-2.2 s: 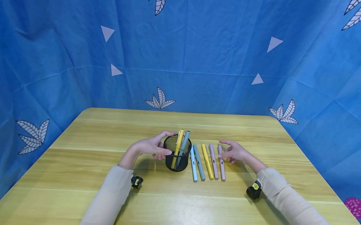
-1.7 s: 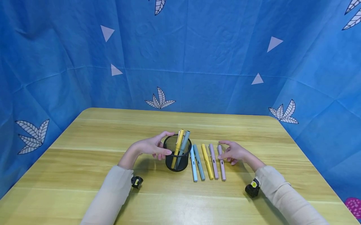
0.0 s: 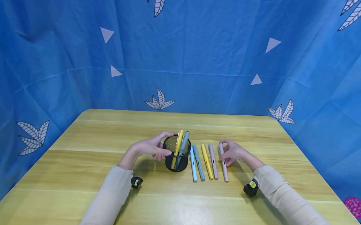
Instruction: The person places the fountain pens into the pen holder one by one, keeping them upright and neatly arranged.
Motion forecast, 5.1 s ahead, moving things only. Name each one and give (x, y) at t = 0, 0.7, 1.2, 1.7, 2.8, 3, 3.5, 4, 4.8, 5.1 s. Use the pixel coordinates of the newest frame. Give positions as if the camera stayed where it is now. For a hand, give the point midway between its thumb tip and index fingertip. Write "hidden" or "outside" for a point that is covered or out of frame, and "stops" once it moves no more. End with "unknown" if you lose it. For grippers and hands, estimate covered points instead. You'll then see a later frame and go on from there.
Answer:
lilac fountain pen: (223, 162) (223, 155) (221, 149) (217, 144) (209, 136) (208, 136) (203, 132) (199, 131) (192, 135) (190, 136)
right hand: (220, 150) (221, 142) (219, 139) (216, 136) (211, 126) (209, 125) (206, 121) (203, 120) (197, 125) (196, 125)

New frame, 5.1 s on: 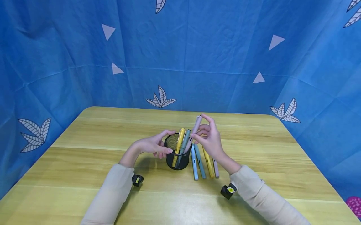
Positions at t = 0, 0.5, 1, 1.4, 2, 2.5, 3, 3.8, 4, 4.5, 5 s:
lilac fountain pen: (192, 135) (191, 140) (187, 146) (185, 148) stops
right hand: (197, 124) (195, 128) (192, 134) (190, 134) (193, 132) (198, 134) (202, 136) (210, 139) (212, 139) (215, 143) (215, 144)

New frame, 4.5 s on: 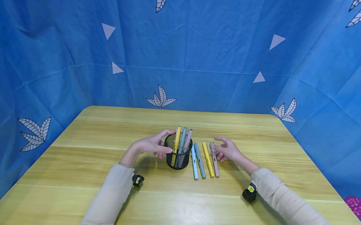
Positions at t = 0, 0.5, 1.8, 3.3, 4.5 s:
lilac fountain pen: (214, 159) (214, 159) (215, 159) (216, 161) (220, 154)
right hand: (215, 142) (215, 144) (212, 146) (212, 150) (216, 141)

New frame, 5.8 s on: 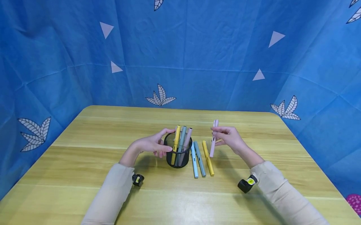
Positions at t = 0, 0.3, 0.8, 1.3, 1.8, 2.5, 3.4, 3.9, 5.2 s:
lilac fountain pen: (214, 139) (213, 137) (210, 130) (203, 129) (198, 129) (193, 132) (188, 141) (186, 147) (186, 147)
right hand: (213, 131) (213, 128) (210, 124) (205, 122) (200, 121) (194, 124) (191, 130) (188, 135) (191, 133)

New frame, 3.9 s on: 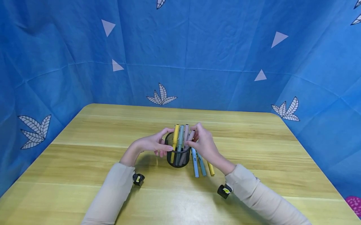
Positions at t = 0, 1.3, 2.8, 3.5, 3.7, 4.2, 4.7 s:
right hand: (189, 135) (192, 133) (206, 136) (207, 139) (207, 140) (206, 142) (205, 144)

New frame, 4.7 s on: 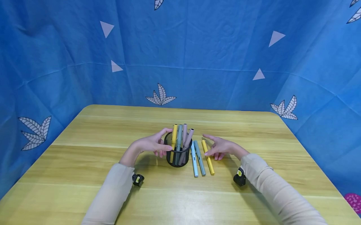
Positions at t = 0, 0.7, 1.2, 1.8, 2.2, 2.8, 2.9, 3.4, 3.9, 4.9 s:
yellow fountain pen: (208, 157) (208, 157) (209, 156) (211, 154) (212, 149) (213, 142) (212, 141) (213, 133) (210, 128) (203, 127)
right hand: (205, 143) (204, 146) (205, 148) (206, 146) (209, 138) (209, 131) (209, 132) (211, 127) (211, 121) (204, 120)

